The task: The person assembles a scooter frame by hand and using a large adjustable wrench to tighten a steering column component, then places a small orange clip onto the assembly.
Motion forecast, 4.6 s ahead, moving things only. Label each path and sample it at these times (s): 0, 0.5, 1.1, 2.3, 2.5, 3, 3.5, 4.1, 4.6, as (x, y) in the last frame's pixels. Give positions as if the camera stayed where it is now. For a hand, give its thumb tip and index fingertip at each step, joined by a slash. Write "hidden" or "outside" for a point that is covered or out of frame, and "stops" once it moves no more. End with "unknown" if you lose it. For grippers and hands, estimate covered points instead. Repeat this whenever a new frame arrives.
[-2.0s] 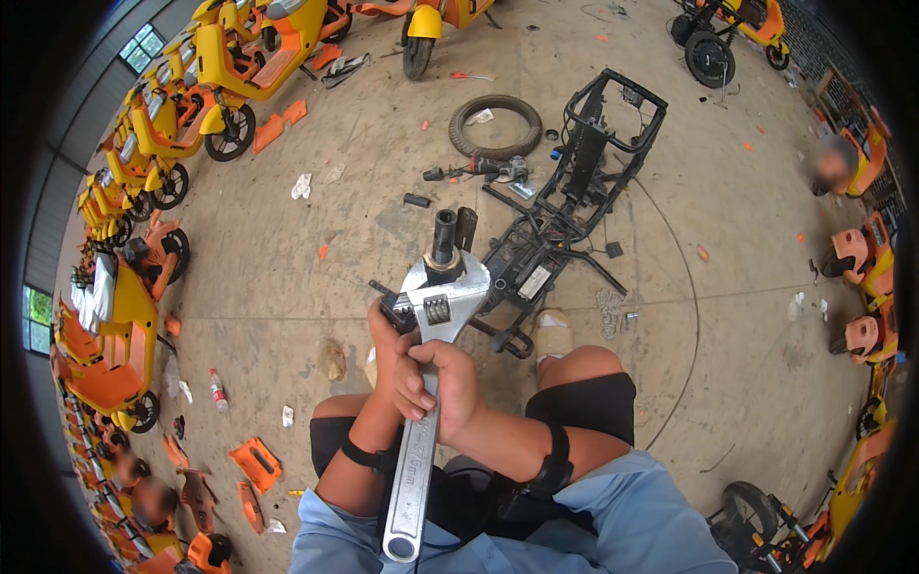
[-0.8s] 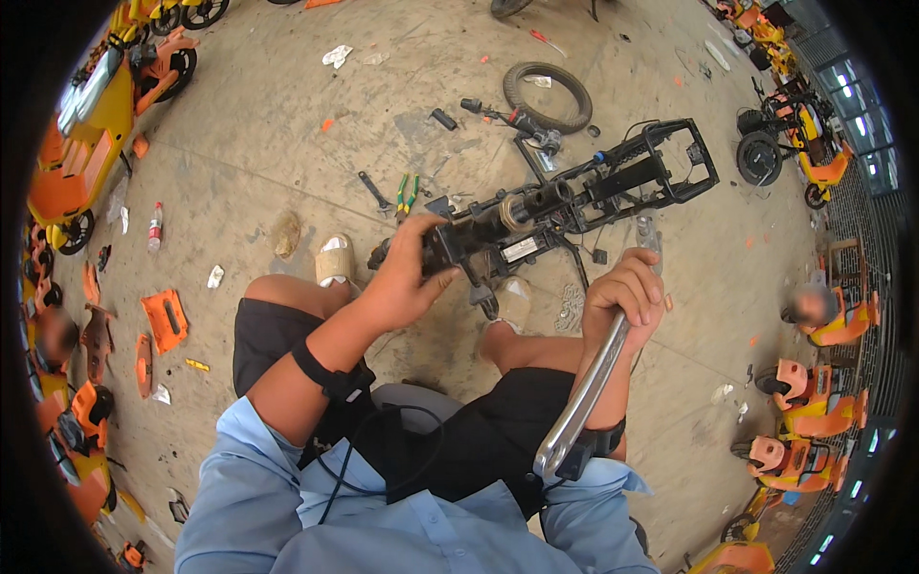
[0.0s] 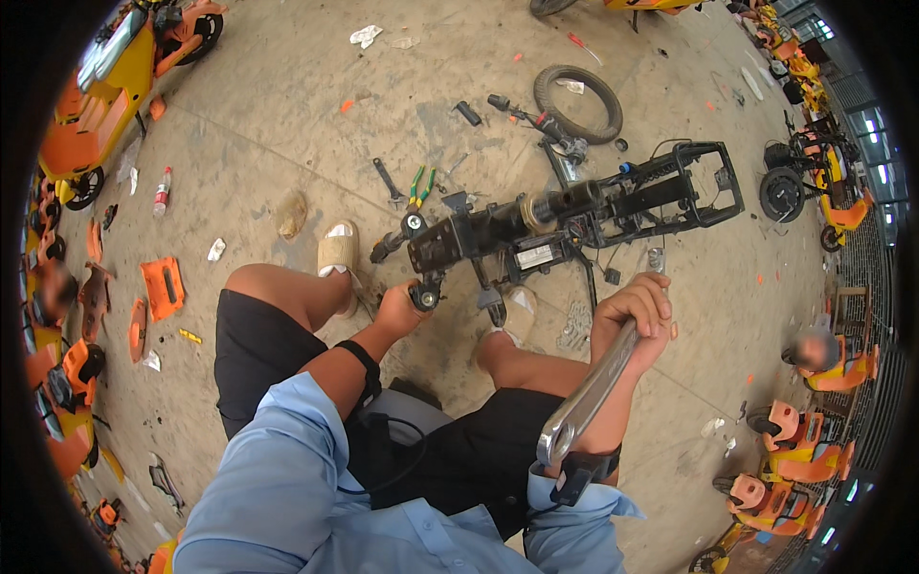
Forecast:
large silver adjustable wrench: (620, 347) (611, 345) (582, 318) (680, 308) (611, 388) (522, 479) (522, 482) (522, 485) (508, 492)
left hand: (432, 307)/(424, 291) (433, 304)/(425, 285) (394, 284)/(385, 265) (377, 285)/(377, 258) (395, 293)/(397, 265) (390, 293)/(398, 269) (377, 286)/(385, 265) (396, 285)/(404, 268) (403, 293)/(409, 276)
right hand: (665, 291)/(670, 283) (660, 287)/(663, 279) (596, 284)/(585, 269) (668, 341)/(656, 336) (604, 403)/(598, 403) (521, 489)/(515, 490) (549, 472)/(548, 473) (517, 512)/(519, 511) (496, 496)/(492, 498)

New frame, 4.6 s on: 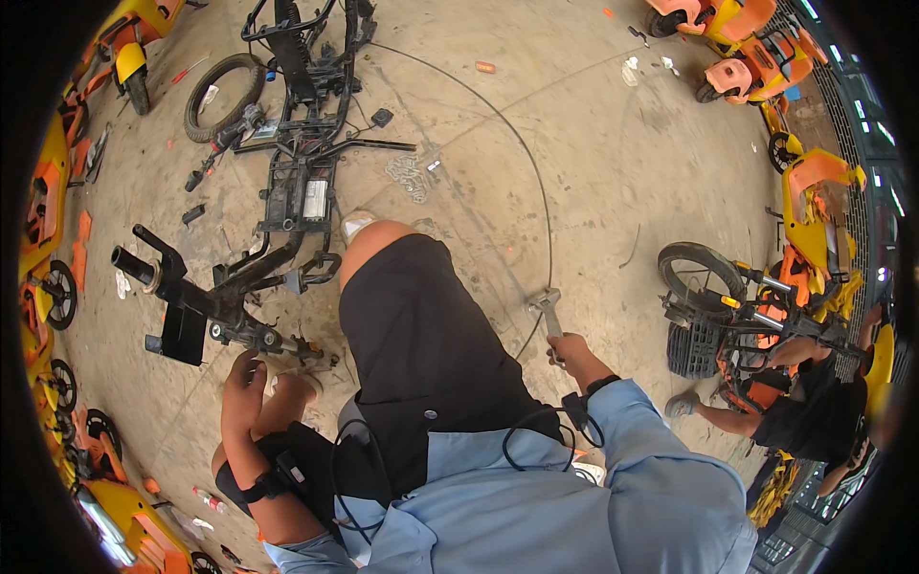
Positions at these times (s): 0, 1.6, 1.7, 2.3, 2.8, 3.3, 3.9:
large silver adjustable wrench: (553, 324) (536, 306) (528, 304) hidden hidden hidden hidden
left hand: (261, 365)/(257, 350) (272, 366)/(265, 351) (272, 365)/(265, 351) (278, 360)/(270, 346) stops
right hand: (549, 339)/(550, 343) (549, 326)/(551, 331) (545, 323)/(545, 329) (481, 273)/(475, 262) (520, 302)/(504, 280) (499, 288)/(488, 267) (503, 287)/(494, 270)

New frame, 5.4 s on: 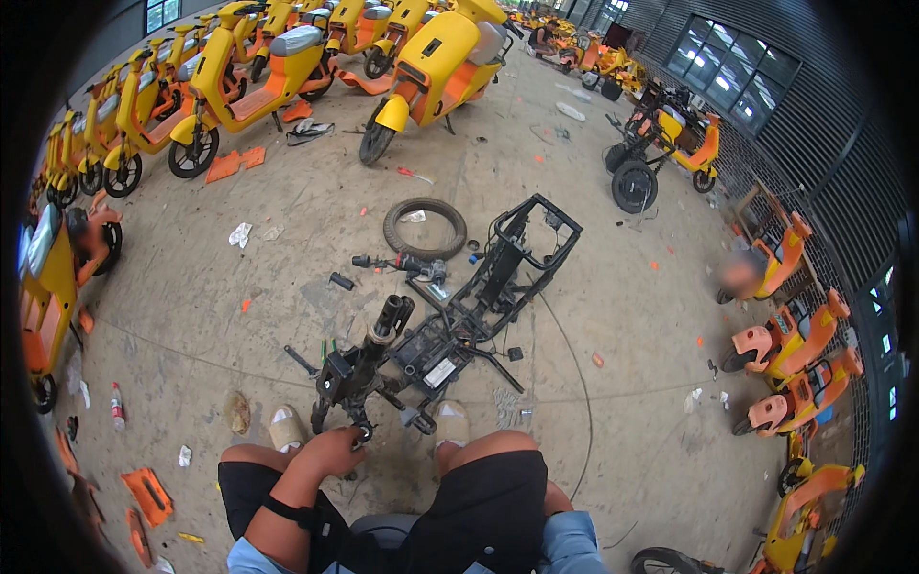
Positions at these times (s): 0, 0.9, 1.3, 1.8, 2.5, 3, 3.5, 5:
right hand: (535, 485)/(526, 481) (528, 488)/(525, 486) (524, 486)/(524, 484) (525, 495)/(523, 485) (523, 488)/(528, 480) (526, 489)/(532, 484) (534, 499)/(539, 496) unknown

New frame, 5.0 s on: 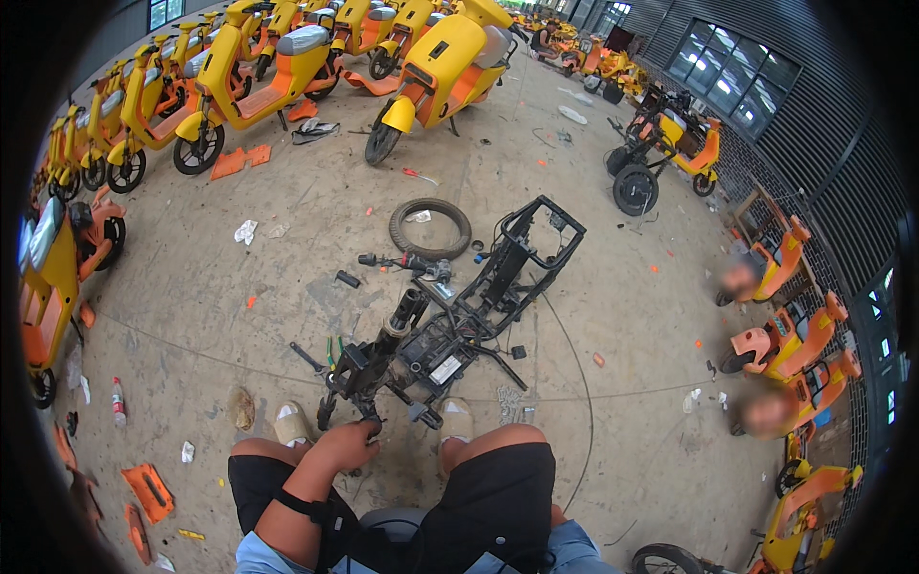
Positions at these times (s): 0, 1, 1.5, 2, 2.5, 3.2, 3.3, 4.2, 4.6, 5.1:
large silver adjustable wrench: hidden hidden hidden hidden hidden (528, 473) (530, 471) (547, 426) (545, 419) (545, 419)

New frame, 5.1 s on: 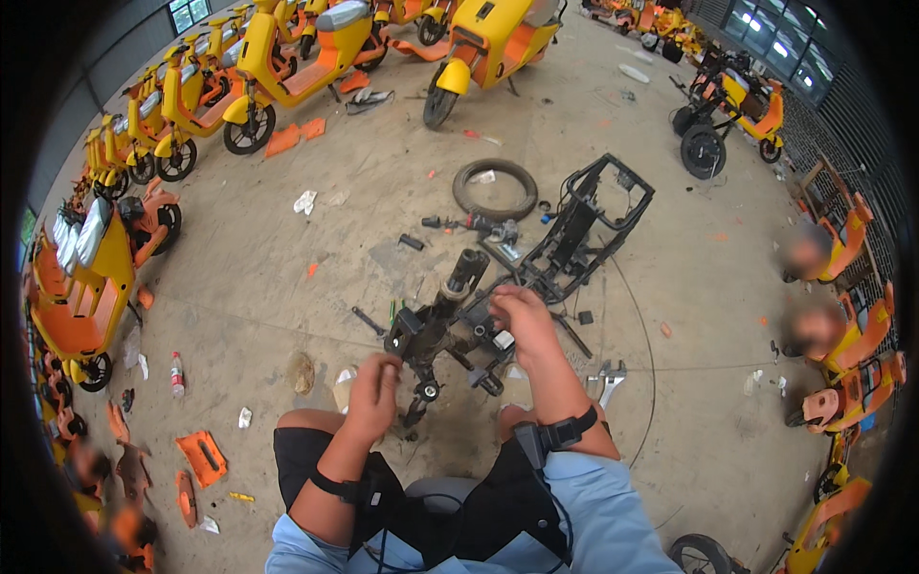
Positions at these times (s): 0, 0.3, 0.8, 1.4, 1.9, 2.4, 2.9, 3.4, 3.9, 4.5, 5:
black scooter frame with front fork: (514, 304) (514, 304) (514, 304) (513, 307) (523, 309) (559, 275) (562, 273) (551, 268) stops
left hand: (399, 375)/(398, 362) (400, 359)/(374, 321) (399, 373)/(372, 318) (398, 382)/(392, 360) (404, 366)/(402, 359) (462, 313)/(451, 320) (456, 318)/(444, 320) (442, 318)/(437, 315) (448, 299)/(446, 300) (454, 289)/(456, 291) (433, 296)/(429, 301)
right hand: (505, 291)/(502, 284) (486, 306)/(487, 287) (439, 406)/(450, 393) (407, 401)/(417, 402) (413, 399)/(420, 407) (487, 357)/(496, 369) (501, 339)/(502, 350) (483, 336)/(486, 345) (447, 339)/(446, 354) (439, 332)/(439, 338) (470, 329)/(468, 343)

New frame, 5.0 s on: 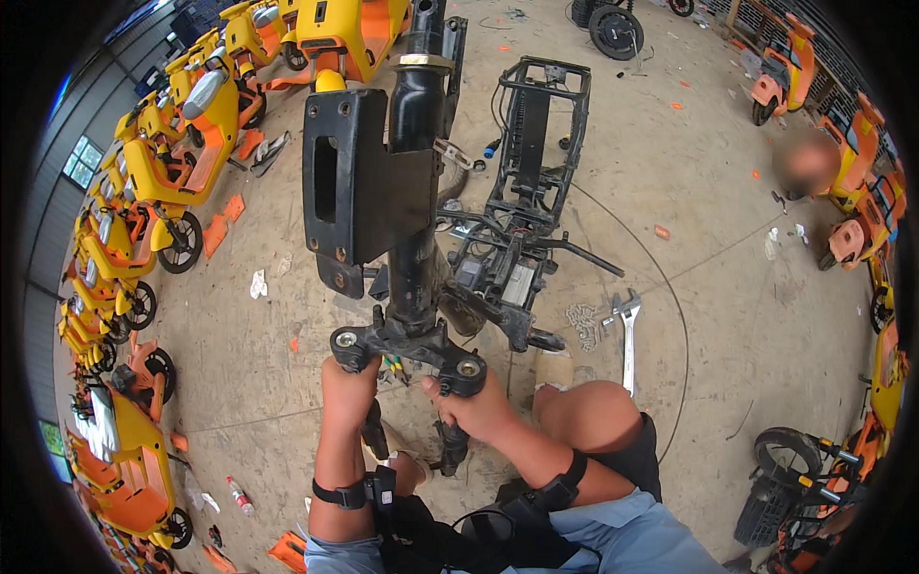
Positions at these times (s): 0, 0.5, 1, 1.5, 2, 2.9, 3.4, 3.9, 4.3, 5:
black scooter frame with front fork: (500, 244) (496, 242) (508, 253) (500, 256) (501, 261) (493, 275) (494, 285) stops
left hand: (377, 356)/(376, 362) (392, 382)/(389, 387) (427, 366)/(424, 363) (407, 364)/(404, 357) (407, 378)/(400, 372) (395, 383)/(391, 374) (407, 394)/(405, 384) (419, 405)/(413, 394) (369, 389)/(356, 379) (385, 419)/(342, 384)
right hand: (424, 383)/(432, 393) (438, 373)/(447, 380) (425, 417)/(435, 424) (426, 405)/(437, 413) (441, 396)/(450, 402) (421, 411)/(435, 420) (429, 423)/(449, 430) (438, 438)/(445, 431) (472, 454)/(486, 443) (485, 404)/(498, 393)

